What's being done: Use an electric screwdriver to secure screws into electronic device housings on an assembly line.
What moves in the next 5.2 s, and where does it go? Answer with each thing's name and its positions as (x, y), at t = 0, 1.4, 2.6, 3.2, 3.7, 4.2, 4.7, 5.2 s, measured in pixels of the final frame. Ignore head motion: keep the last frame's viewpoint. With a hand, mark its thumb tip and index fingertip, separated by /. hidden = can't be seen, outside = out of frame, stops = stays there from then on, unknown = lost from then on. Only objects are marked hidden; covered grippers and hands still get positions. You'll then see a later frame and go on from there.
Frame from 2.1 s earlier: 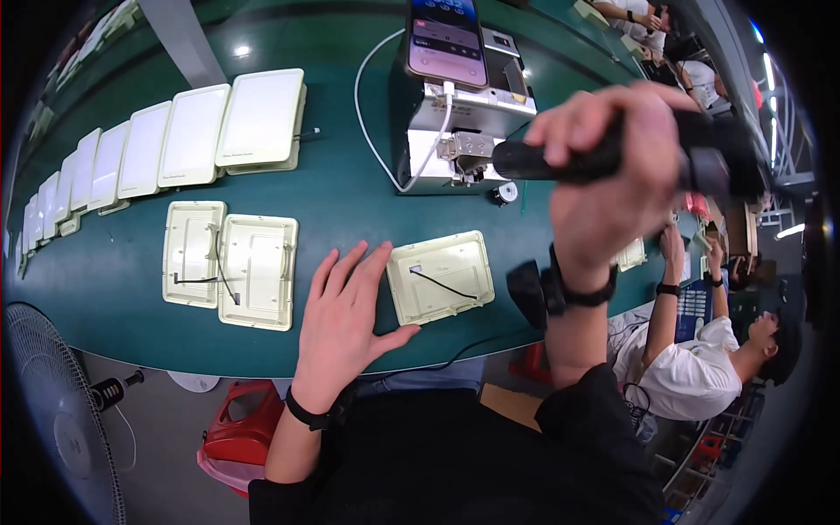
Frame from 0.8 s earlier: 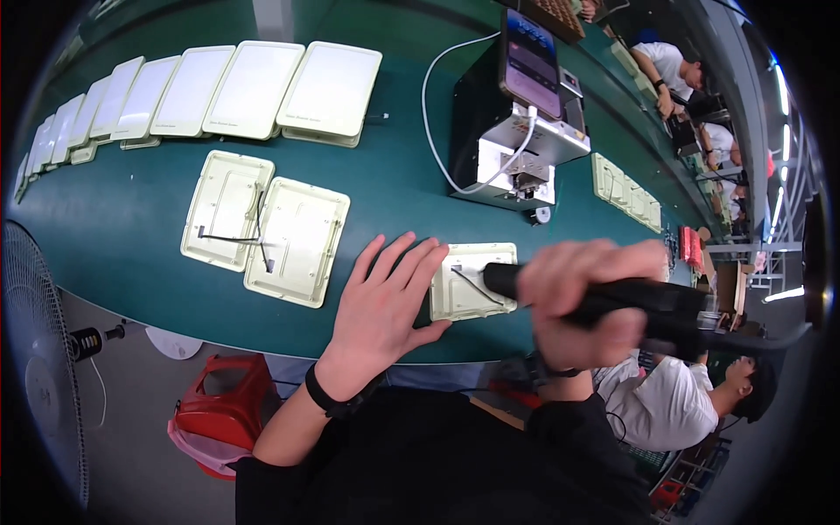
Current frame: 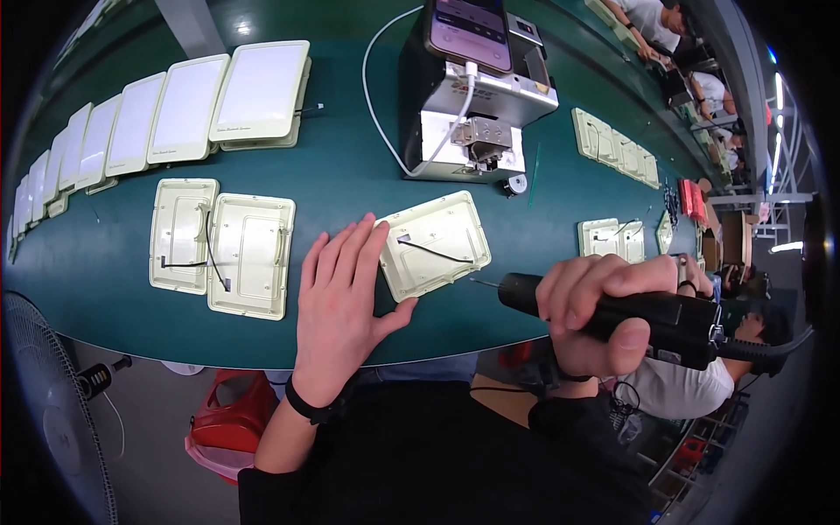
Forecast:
black electric screwdriver: (617, 315) (595, 331) (648, 369) (652, 349) (704, 408) (711, 273) (615, 208) (552, 246)
cream plastic housing with wire: (434, 245) (435, 243) (335, 268) (174, 218) stops
cream plastic housing with wire: (598, 239) (598, 239) (598, 239) (598, 239) (601, 240) (468, 294) (439, 283) (440, 283)
left hand: (400, 297)/(383, 226) (410, 297)/(383, 230) (318, 318)/(296, 304) (138, 240)/(136, 263) (579, 288)/(601, 255) (447, 338)/(465, 311) (417, 329)/(437, 302) unknown
right hand: (648, 339)/(625, 275) (604, 354)/(593, 278) (687, 405)/(677, 351) (674, 362)/(658, 329) (714, 467)/(721, 413) (762, 318)/(735, 230) (690, 210)/(627, 153) (563, 271)/(536, 200)

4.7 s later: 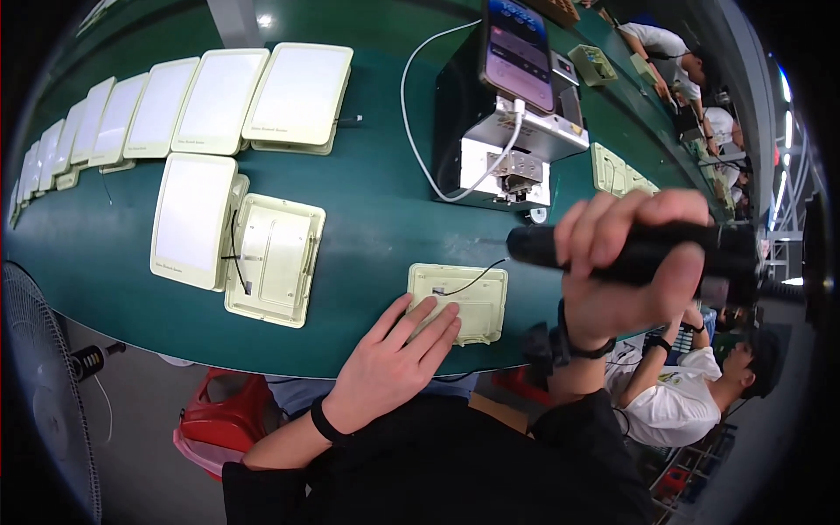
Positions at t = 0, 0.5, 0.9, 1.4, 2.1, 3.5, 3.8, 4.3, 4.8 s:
black electric screwdriver: (637, 255) (584, 284) (578, 279) (671, 177) (619, 263) (626, 283) (632, 290) (619, 288) (699, 225)
cream plastic housing with wire: (457, 303) (457, 303) (457, 303) (454, 296) (449, 296) (429, 270) (429, 269) (430, 269) (466, 268)
right hand: (699, 262)/(650, 206) (595, 308)/(570, 240) (577, 288)/(554, 233) (700, 168)/(679, 144) (591, 250)/(587, 228) (604, 267)/(600, 239) (630, 273)/(615, 245) (603, 268)/(594, 248) (691, 205)/(675, 173)

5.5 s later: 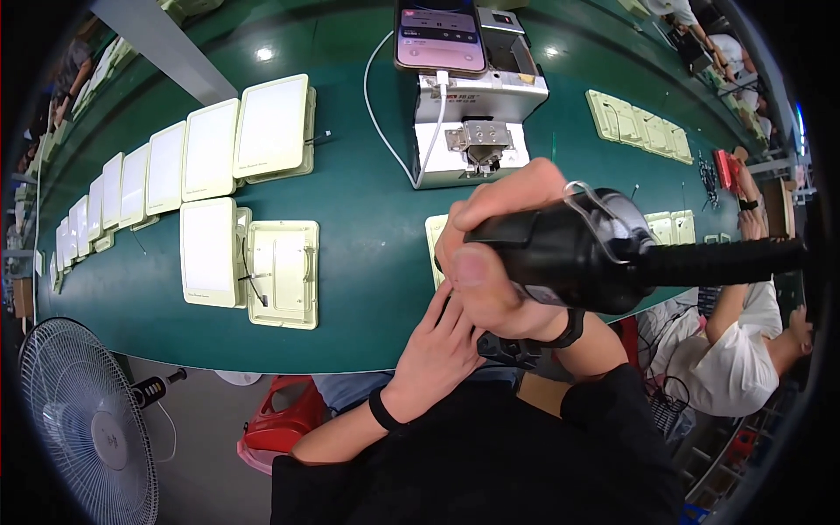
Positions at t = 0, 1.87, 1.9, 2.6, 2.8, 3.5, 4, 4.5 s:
black electric screwdriver: (545, 252) (653, 143) (658, 166) (619, 310) (612, 311) (628, 175) (568, 363) (552, 356)
cream plastic housing with wire: (437, 243) (466, 257) (464, 257) (466, 257) (464, 257) (463, 263) stops
left hand: (480, 357)/(489, 302) (443, 302)/(442, 242) (441, 302)/(440, 242) (441, 304)/(441, 243) (441, 304)/(442, 243) (447, 309)/(443, 248) stops
right hand: (443, 269)/(468, 217) (651, 109)/(627, 85) (653, 127)/(628, 99) (599, 319)/(598, 269) (597, 315)/(597, 268) (611, 129)/(595, 115) (510, 387)/(529, 319) (518, 400)/(531, 321)

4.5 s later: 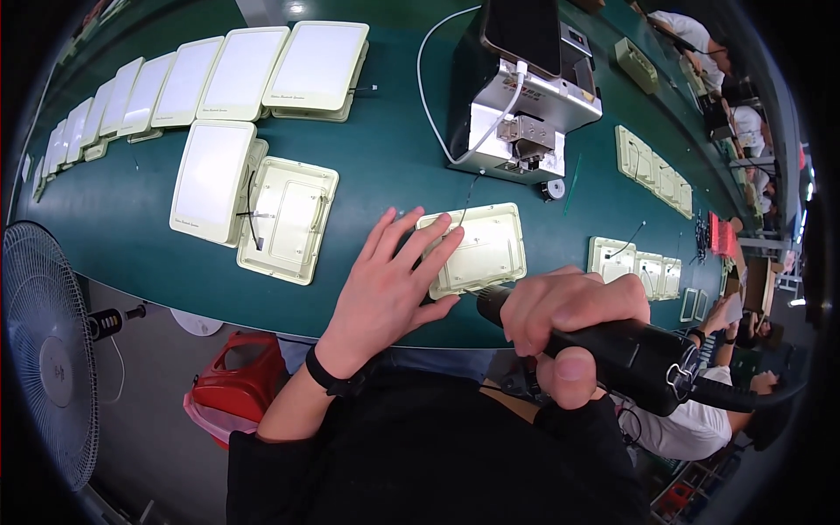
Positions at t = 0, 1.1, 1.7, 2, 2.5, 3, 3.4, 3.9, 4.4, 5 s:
black electric screwdriver: (591, 341) (591, 342) (593, 344) (582, 344) (579, 352) (565, 350) (642, 362) (635, 343) (631, 334) (623, 332)
cream plastic housing with wire: (472, 249) hidden hidden hidden (471, 250) (467, 254) (409, 328) (281, 210) (284, 209) (286, 205)
cream plastic housing with wire: (287, 219) (287, 219) (287, 219) (287, 219) (287, 219) (287, 219) (287, 219) (287, 219) (287, 219) (321, 210)
right hand: (556, 380)/(571, 307) (611, 391)/(571, 340) (620, 408)/(579, 342) (603, 406)/(558, 345) (581, 400)/(544, 345) (569, 387)/(541, 332) (690, 386)/(664, 377) (691, 355)/(648, 336) (673, 356)/(639, 324) (680, 342)/(628, 325)

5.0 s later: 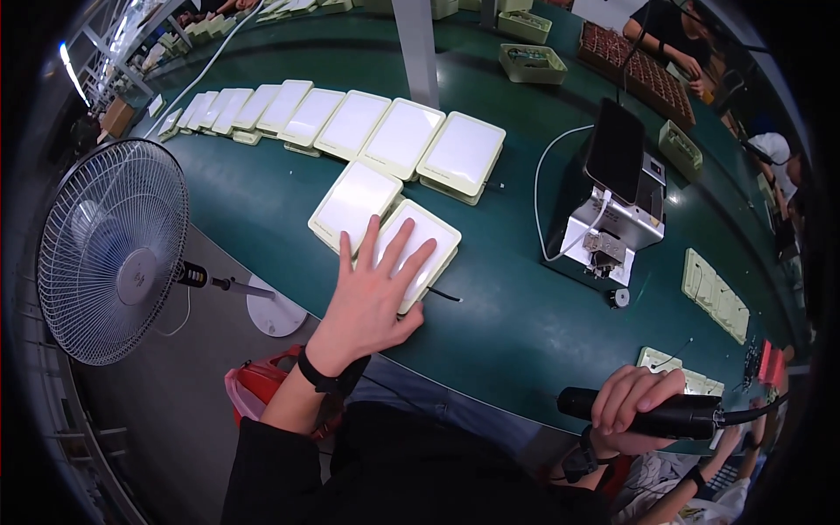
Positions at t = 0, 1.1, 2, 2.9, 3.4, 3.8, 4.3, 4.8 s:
black electric screwdriver: (640, 409) (661, 438) (737, 345) (631, 333) (618, 338) (647, 339) (683, 297) (647, 323)
cream plastic housing with wire: (353, 205) (314, 188) (301, 191) stops
cream plastic housing with wire: (415, 253) (362, 216) (344, 218) stops
cream plastic housing with wire: (659, 362) (659, 362) (541, 363) (543, 356) (544, 357) (531, 344) (527, 337) (526, 338)
cream plastic housing with wire: (444, 266) (397, 227) (371, 238) stops
left hand: (419, 306)/(431, 242) (409, 275)/(410, 211) (515, 424)/(549, 389) (519, 404)/(551, 388) (524, 409)/(551, 387) (518, 392)/(543, 371) (504, 378)/(538, 365) (506, 381)/(534, 364)
right hand: (685, 424)/(646, 405) (696, 472)/(662, 433) (742, 331)/(741, 302) (627, 330)/(637, 313) (606, 321)/(615, 312) (648, 329)/(660, 310) (697, 269)/(694, 259) (643, 305)/(648, 294)

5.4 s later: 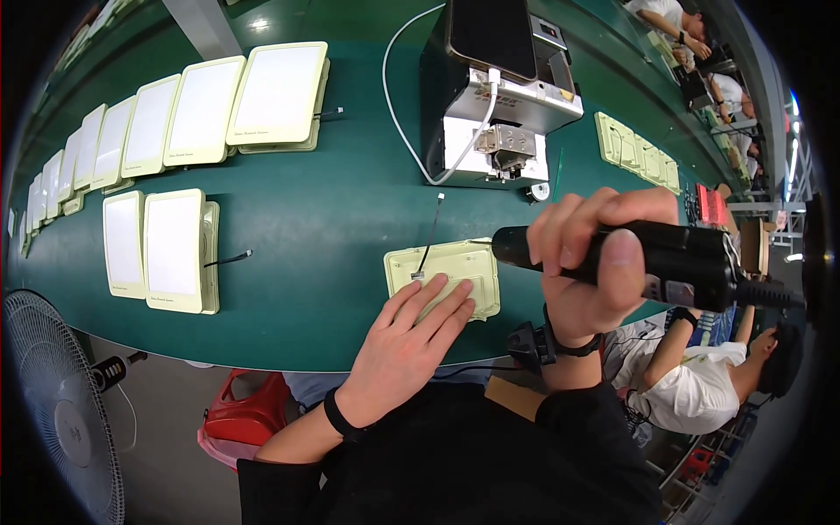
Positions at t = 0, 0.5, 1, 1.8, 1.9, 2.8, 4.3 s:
black electric screwdriver: (617, 257) (600, 247) (671, 151) (677, 177) (673, 219) (626, 310) (525, 346)
left hand: (432, 333)/(467, 303) (443, 336)/(467, 308) (440, 330)/(465, 306) (444, 329)/(462, 305) (442, 329)/(461, 306) (440, 329)/(464, 305) (430, 324)/(413, 242)
right hand: (612, 241)/(608, 209) (576, 220)/(575, 207) (672, 97)/(666, 91) (676, 119)/(666, 109) (686, 173)/(674, 157) (616, 295)/(613, 270) (502, 350)/(513, 287)

